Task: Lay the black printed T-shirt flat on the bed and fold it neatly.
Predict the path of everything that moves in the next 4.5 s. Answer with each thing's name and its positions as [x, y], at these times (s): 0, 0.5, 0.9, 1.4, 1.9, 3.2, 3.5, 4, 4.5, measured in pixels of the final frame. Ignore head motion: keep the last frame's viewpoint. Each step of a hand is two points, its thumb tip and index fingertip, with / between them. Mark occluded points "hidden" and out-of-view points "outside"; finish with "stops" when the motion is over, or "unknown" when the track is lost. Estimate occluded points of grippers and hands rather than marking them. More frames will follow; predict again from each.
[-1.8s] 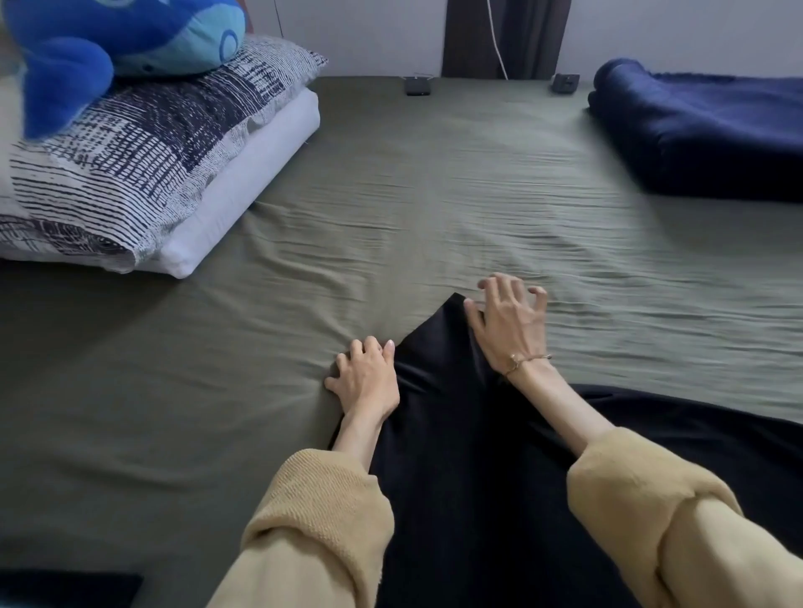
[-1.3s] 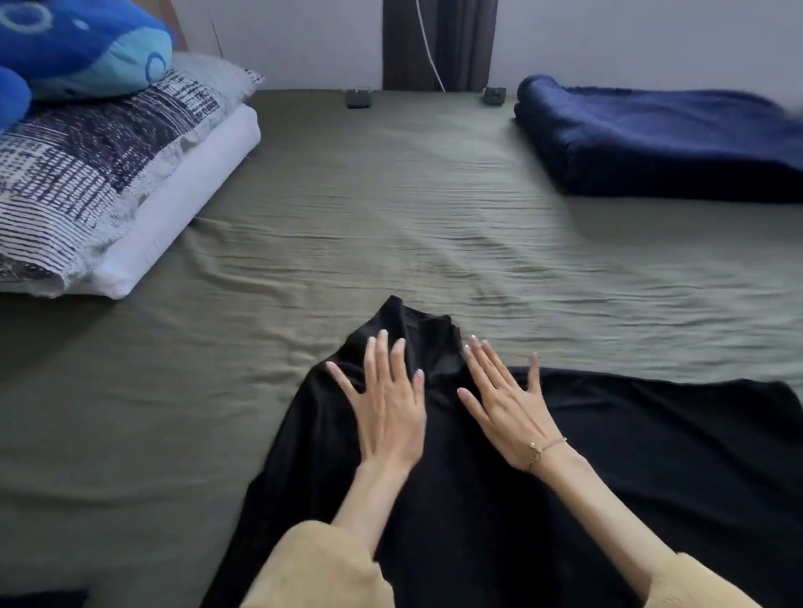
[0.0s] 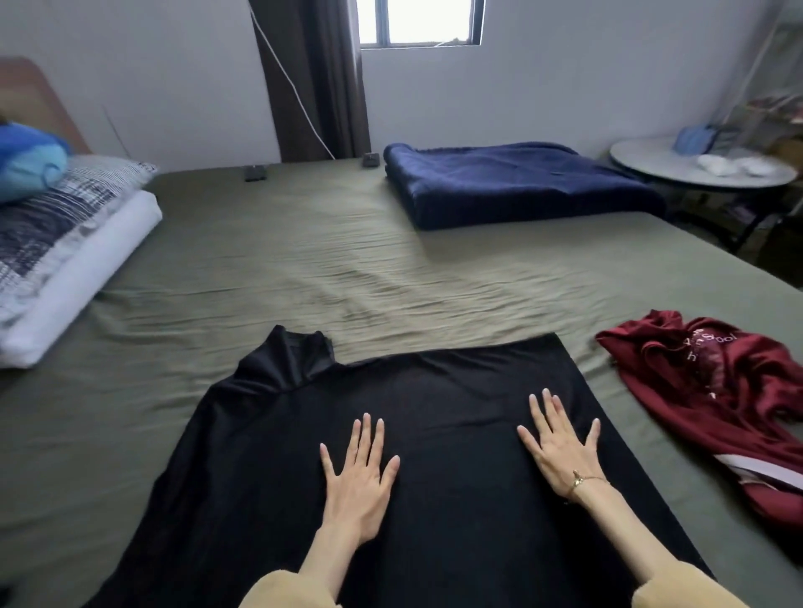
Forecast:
black printed T-shirt: [408, 464] [410, 526] [410, 526] [415, 552] [399, 526] [393, 474] [396, 474] [394, 482] [401, 490]
left hand: [392, 454]/[377, 415] [436, 607]/[412, 542] outside outside outside [453, 503]/[435, 495] [428, 541]/[409, 520] outside/[253, 607] outside
right hand: [524, 426]/[535, 391] [562, 551]/[571, 495] outside/[647, 573] outside outside [652, 503]/[662, 502] [581, 541]/[568, 525] outside/[377, 607] outside

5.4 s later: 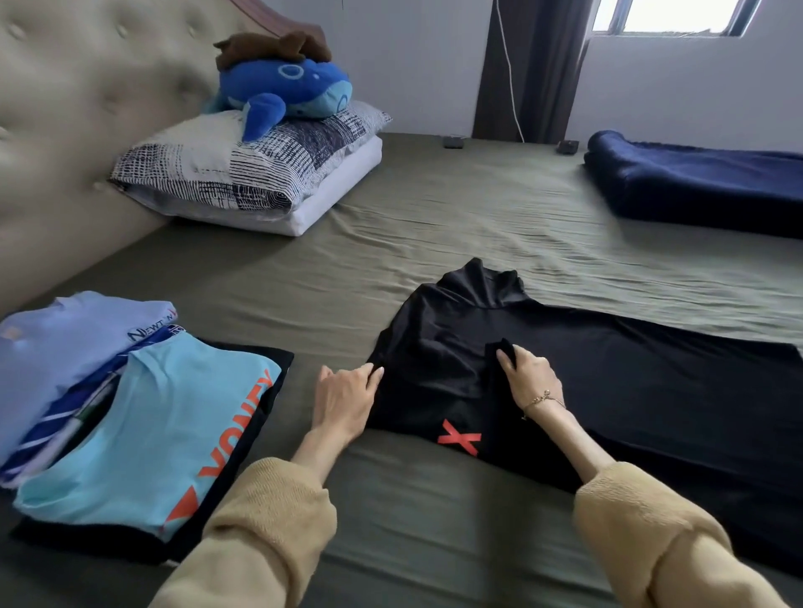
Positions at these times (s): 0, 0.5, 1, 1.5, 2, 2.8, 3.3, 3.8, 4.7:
black printed T-shirt: [571, 401] [571, 399] [567, 396] [591, 398] [612, 406] [616, 406] [621, 408] stops
left hand: [377, 362]/[367, 386] [407, 350]/[386, 356] [424, 339]/[410, 335] [543, 410]/[541, 372] [595, 417]/[587, 420] [586, 390]/[564, 382] [729, 477]/[724, 452] [628, 456]/[625, 409] [630, 487]/[651, 450]
right hand: [499, 347]/[503, 352] [495, 355]/[516, 366] [523, 347]/[538, 351] [581, 409]/[563, 400] [657, 443]/[667, 456] [733, 441]/[787, 478] [733, 490]/[725, 444] [802, 509]/outside [708, 480]/[689, 437]

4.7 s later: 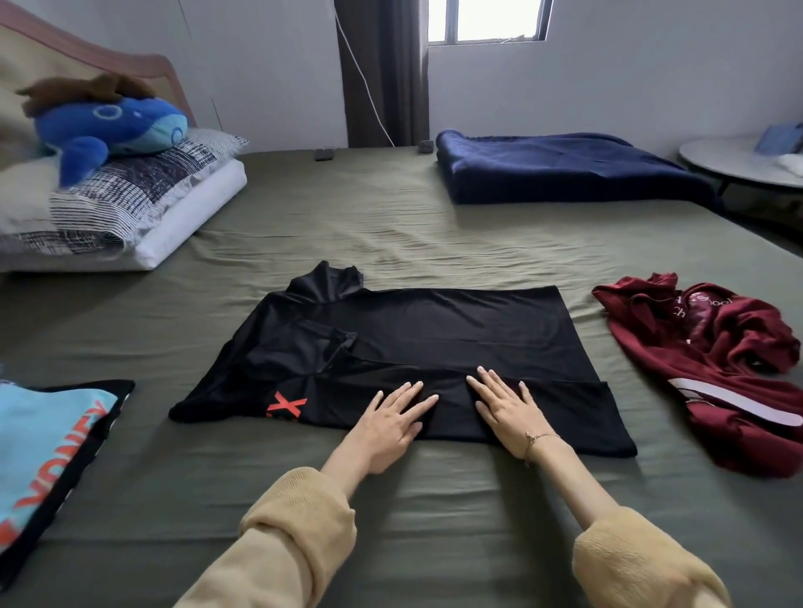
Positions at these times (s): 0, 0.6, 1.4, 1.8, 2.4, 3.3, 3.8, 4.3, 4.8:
black printed T-shirt: [414, 364] [410, 362] [403, 364] [393, 392] [387, 472] [393, 464] stops
left hand: [420, 419]/[436, 388] [355, 418]/[390, 402] [245, 412]/[255, 398] [227, 447]/[227, 433] [164, 549]/[166, 524] [380, 505]/[388, 466] [393, 482]/[374, 483] [374, 470]/[361, 450] [431, 526]/[439, 472]
right hand: [475, 400]/[467, 371] [476, 434]/[451, 423] [518, 432]/[499, 415] [529, 466]/[517, 447] [555, 564]/[535, 533] [464, 499]/[463, 472] [482, 482]/[508, 492] [554, 464]/[574, 462] [508, 503]/[503, 451]

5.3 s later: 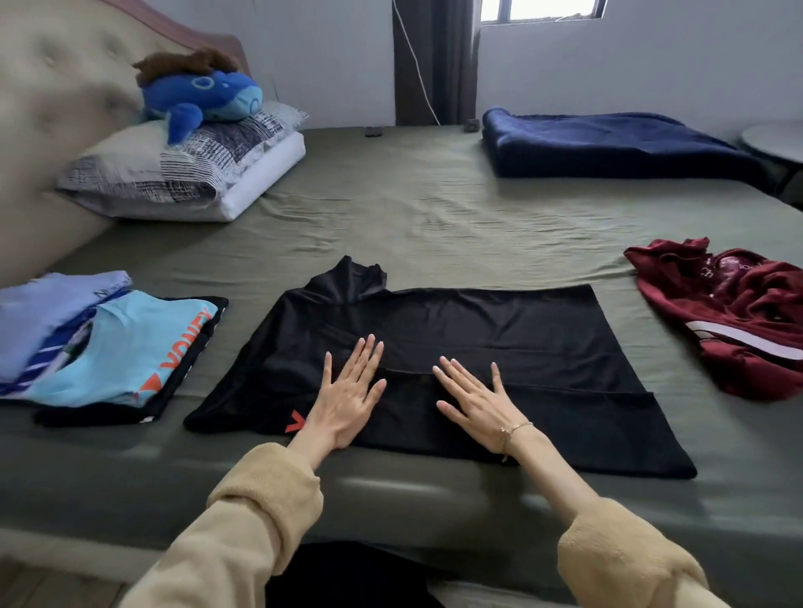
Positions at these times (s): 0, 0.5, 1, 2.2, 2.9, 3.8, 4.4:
black printed T-shirt: [433, 367] [432, 366] [431, 369] [425, 387] stops
left hand: [381, 377]/[376, 339] [319, 378]/[307, 350] [319, 357]/[316, 341] [361, 306]/[358, 315] [336, 357]/[330, 360] [444, 391]/[451, 355] [445, 364]/[442, 336]
right hand: [438, 398]/[435, 360] [365, 394]/[365, 360] [395, 372]/[399, 347] [557, 317]/[543, 314] [601, 367]/[582, 357] [541, 381]/[544, 354] [544, 366]/[552, 335]

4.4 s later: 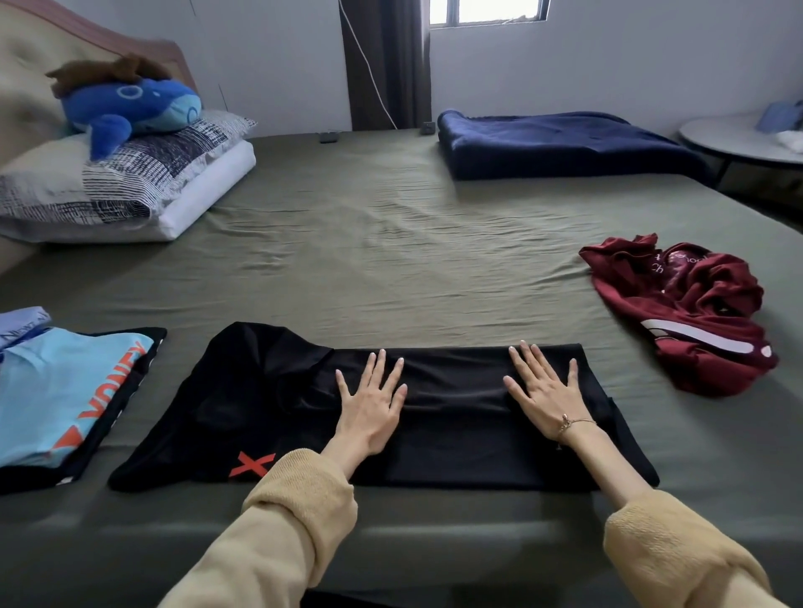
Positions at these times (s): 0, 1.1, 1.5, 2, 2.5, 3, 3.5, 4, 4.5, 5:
left hand: [403, 384]/[399, 353] [246, 361]/[248, 349] [182, 348]/[207, 357] [206, 385]/[185, 372] [203, 374]/[215, 392] [209, 389]/[210, 398] [212, 389]/[212, 397] [207, 388]/[198, 394] [258, 399]/[256, 366] [393, 408]/[395, 372]
right hand: [505, 377]/[511, 344] [285, 347]/[314, 321] [243, 374]/[231, 360] [233, 426]/[222, 409] [244, 346]/[255, 343] [244, 368]/[281, 373] [274, 380]/[281, 364] [286, 364]/[300, 357] [284, 401]/[287, 364] [471, 388]/[487, 358]

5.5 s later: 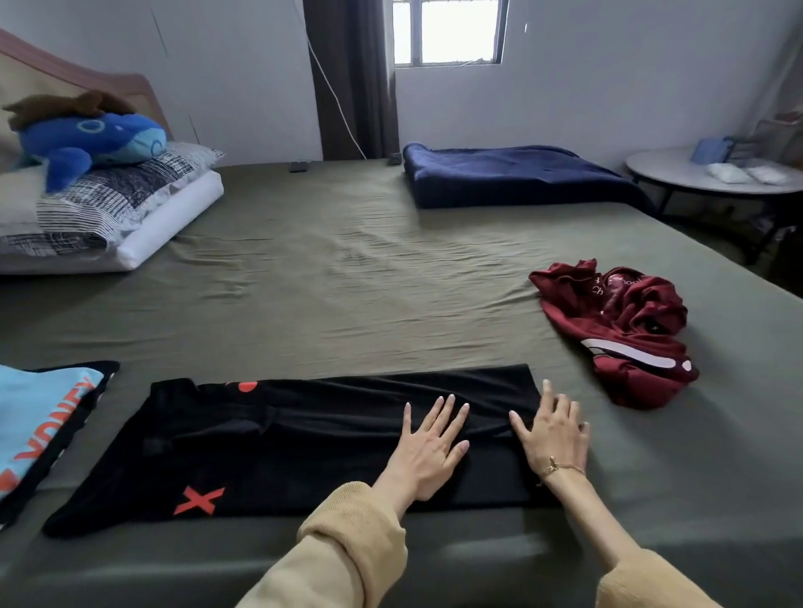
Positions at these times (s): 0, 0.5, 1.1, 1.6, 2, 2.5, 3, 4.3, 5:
black printed T-shirt: [333, 443] [333, 445] [260, 449] [242, 443] [225, 444] [218, 451] [219, 451] [324, 436] [293, 439]
left hand: [463, 437]/[465, 399] [437, 409]/[444, 397] [270, 386]/[297, 387] [143, 398]/[175, 399] [127, 416]/[134, 425] [236, 414]/[236, 379] [241, 430]/[230, 394] [309, 407]/[325, 400] [248, 426]/[253, 428]
right hand: [513, 406]/[551, 380] [487, 395]/[499, 383] [288, 396]/[283, 402] [157, 412]/[188, 387] [127, 427]/[141, 411] [268, 405]/[281, 372] [319, 394]/[353, 395] [364, 364]/[369, 366] [283, 402]/[282, 392]

